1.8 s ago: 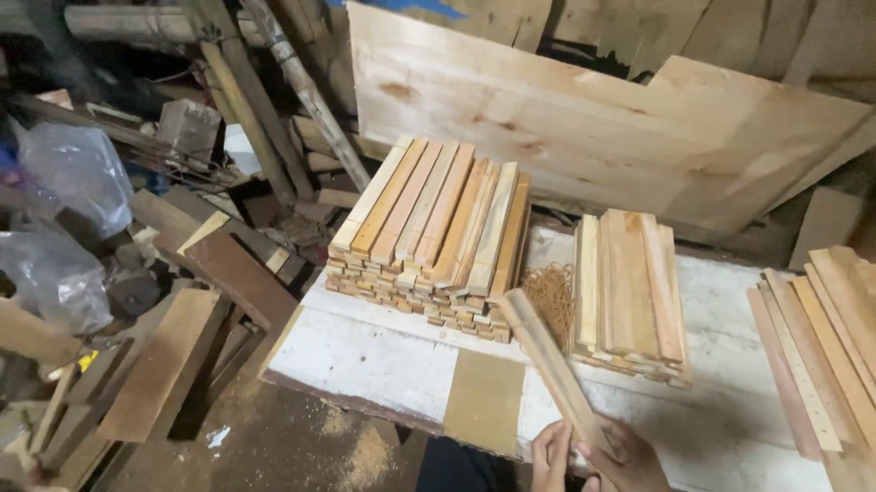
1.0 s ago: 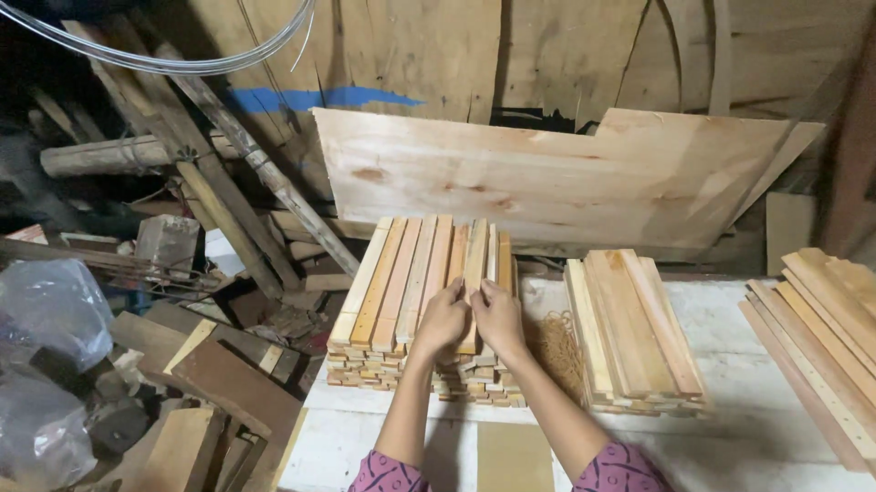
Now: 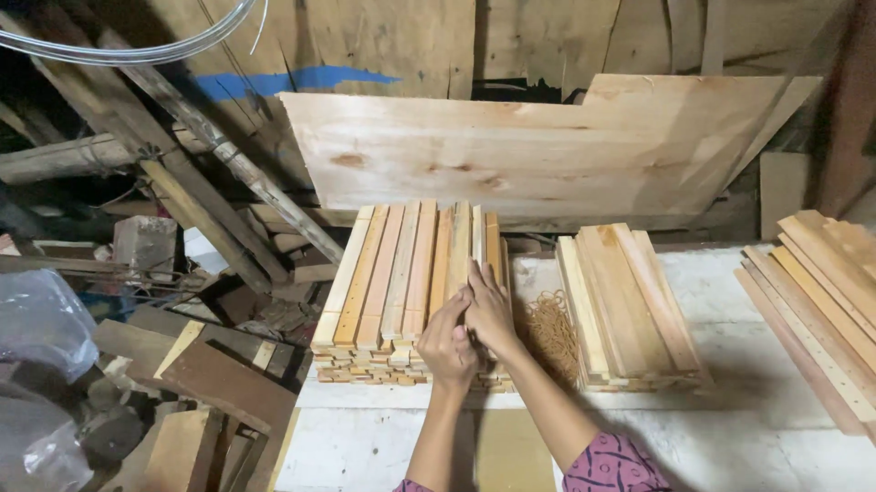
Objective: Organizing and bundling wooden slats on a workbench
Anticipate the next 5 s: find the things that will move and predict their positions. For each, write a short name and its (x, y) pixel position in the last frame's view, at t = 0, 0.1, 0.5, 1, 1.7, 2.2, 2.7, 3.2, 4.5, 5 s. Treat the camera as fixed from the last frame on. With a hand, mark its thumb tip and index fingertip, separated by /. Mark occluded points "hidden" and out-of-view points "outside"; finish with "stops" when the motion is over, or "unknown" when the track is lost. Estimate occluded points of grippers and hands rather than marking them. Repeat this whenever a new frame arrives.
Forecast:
bunch of pale drilled wooden slats: (810, 335) (810, 335) (810, 335) (810, 335) (796, 334) (771, 325) (776, 331) (766, 397) (563, 441) (560, 439)
left hand: (461, 331)/(473, 302) (460, 336)/(473, 307) (608, 384)/(622, 368) (797, 418)/(798, 414) (814, 401)/(820, 405) (807, 401)/(797, 403) (787, 404)/(785, 401) (762, 458)/(754, 454) (463, 446)/(451, 438) (457, 447)/(452, 441)
right hand: (459, 289)/(466, 259) (459, 289)/(468, 259) (578, 342)/(561, 313) (853, 416)/(855, 412) (823, 412)/(860, 405) (796, 405)/(806, 410) (805, 391)/(817, 383) (778, 409)/(776, 402) (668, 447)/(670, 434) (666, 444)/(669, 434)

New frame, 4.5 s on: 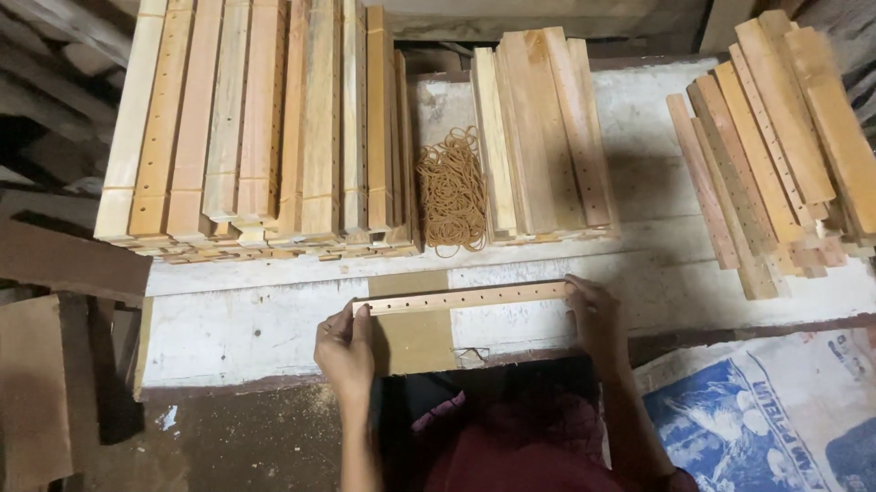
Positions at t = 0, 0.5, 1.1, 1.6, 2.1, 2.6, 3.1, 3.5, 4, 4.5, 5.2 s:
bunch of pale drilled wooden slats: (468, 298) (464, 297) (465, 295) (465, 297) (465, 295) (465, 296) (464, 295) (465, 297) (465, 296) (465, 296) (444, 305)
left hand: (364, 312)/(351, 305) (359, 313)/(353, 306) (359, 311)/(353, 305) (359, 310)/(354, 304) (359, 309)/(354, 304) (359, 309)/(354, 304) (359, 309)/(354, 304) (362, 310)/(356, 304) (361, 312)/(355, 304) (361, 311)/(356, 304) (338, 322)/(333, 316)
right hand: (569, 289)/(572, 275) (567, 287)/(571, 277) (570, 284)/(573, 273) (570, 280)/(575, 271) (570, 282)/(571, 273) (571, 285)/(572, 274) (570, 284)/(574, 275) (569, 281)/(573, 274) (570, 285)/(574, 278) (570, 283)/(573, 276) (550, 291)/(556, 280)

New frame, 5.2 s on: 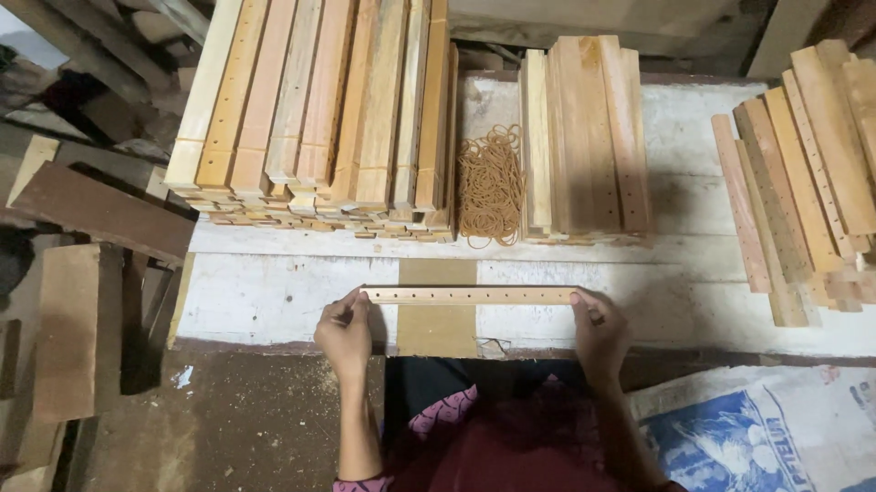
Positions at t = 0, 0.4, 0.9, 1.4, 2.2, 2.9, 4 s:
tan rubber band: hidden hidden (489, 240) (529, 316) (532, 297) (548, 308) (553, 311)
left hand: (365, 299)/(360, 293) (418, 287)/(412, 276) (463, 274)/(456, 249) (510, 302)/(516, 295) (543, 311)/(531, 289) (544, 285)/(537, 258) (548, 328)/(546, 300)
right hand: (575, 293)/(582, 284) (520, 267)/(517, 258) (492, 243)/(485, 232) (554, 318)/(548, 301) (546, 312)/(559, 264) (597, 342)/(581, 332) (565, 305)/(548, 276)

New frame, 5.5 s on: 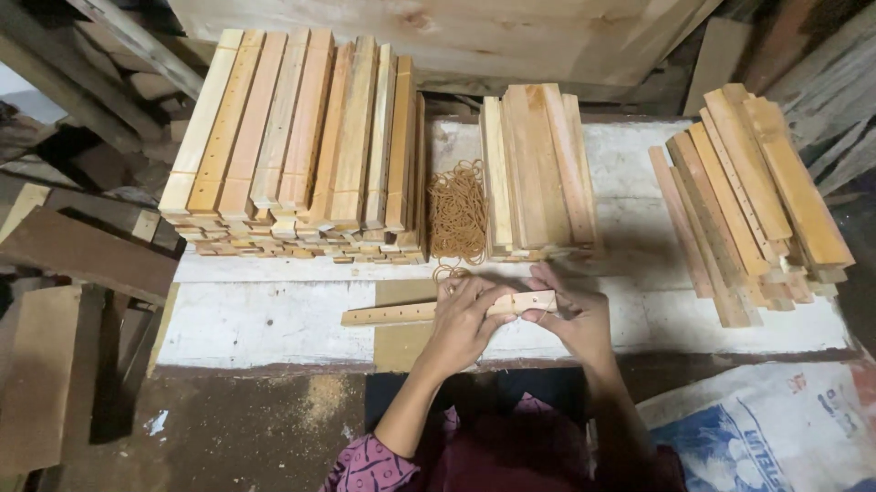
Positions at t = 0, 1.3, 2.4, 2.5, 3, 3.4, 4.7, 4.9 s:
bunch of pale drilled wooden slats: (449, 309) (452, 325) (443, 322) (438, 321) (475, 293) (495, 302) (441, 324) (441, 324)
tan rubber band: (515, 302) (522, 325) (507, 323) (496, 324) (433, 231) (393, 334) (373, 328) (373, 328)
left hand: (514, 320)/(513, 292) (516, 338)/(508, 314) (505, 330)/(505, 318) (489, 334)/(490, 328) (509, 336)/(495, 312) (472, 327)/(477, 307) (463, 320)/(452, 312) (451, 304)/(444, 294)
right hand: (521, 319)/(542, 268) (523, 339)/(512, 309) (502, 339)/(501, 315) (497, 338)/(494, 315) (507, 353)/(501, 338) (589, 296)/(569, 281) (465, 279)/(461, 277) (465, 264)/(460, 259)

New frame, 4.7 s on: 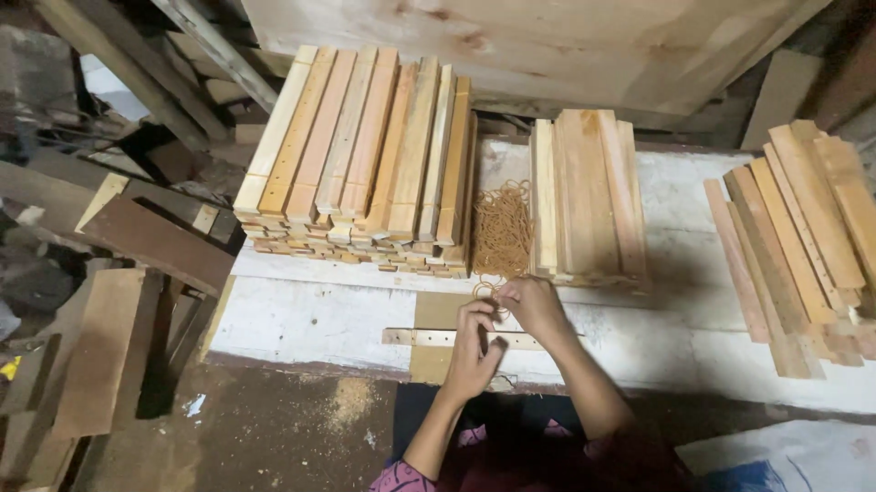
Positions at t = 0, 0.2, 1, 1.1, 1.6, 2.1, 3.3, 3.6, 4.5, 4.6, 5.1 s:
bunch of pale drilled wooden slats: (479, 339) (479, 339) (481, 335) (481, 336) (487, 335) (488, 328) (492, 337) (494, 350) (490, 349) (490, 345) (499, 346)
tan rubber band: (497, 295) (498, 289) (593, 337) (606, 346) (564, 337) (557, 327) (561, 335) (567, 357) (565, 356) stops
left hand: (501, 337)/(491, 328) (491, 320)/(484, 309) (554, 354)/(550, 318) (559, 356)/(554, 321) (568, 350)/(568, 323) (561, 337)/(562, 314) (563, 352)/(565, 326) (565, 373)/(569, 346) (554, 369)/(553, 340) (552, 368)/(552, 337) (427, 358)/(428, 328)
right hand: (503, 296)/(499, 293) (505, 281)/(501, 276) (597, 328)/(599, 322) (605, 342)/(609, 330) (554, 341)/(565, 316) (563, 361)/(565, 347) (603, 345)/(589, 336) (586, 333)/(572, 321) (559, 368)/(556, 347) (559, 367)/(555, 344) (555, 363)/(552, 334)

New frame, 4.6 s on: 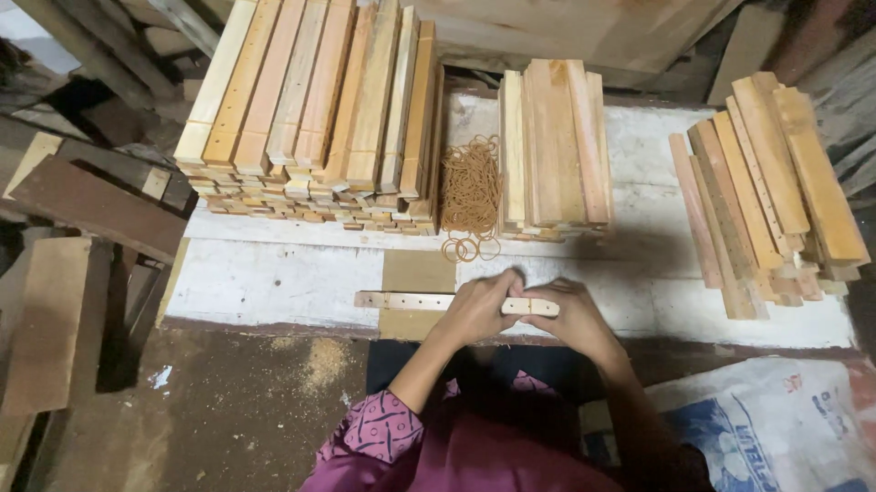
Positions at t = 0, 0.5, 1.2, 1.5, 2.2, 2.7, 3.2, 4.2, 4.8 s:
left hand: (517, 322)/(517, 292) (394, 318)/(394, 288) (398, 315)/(398, 287) (393, 309)/(394, 287) (389, 314)/(390, 286) (391, 314)/(392, 291) (511, 316)/(517, 290) (526, 313)/(528, 289) (531, 318)/(533, 287)
right hand: (525, 322)/(521, 300) (521, 319)/(518, 291) (514, 315)/(514, 293) (514, 314)/(514, 291) (513, 314)/(513, 291) (513, 317)/(515, 290) (522, 314)/(524, 289) (541, 318)/(550, 299) (542, 319)/(552, 302)

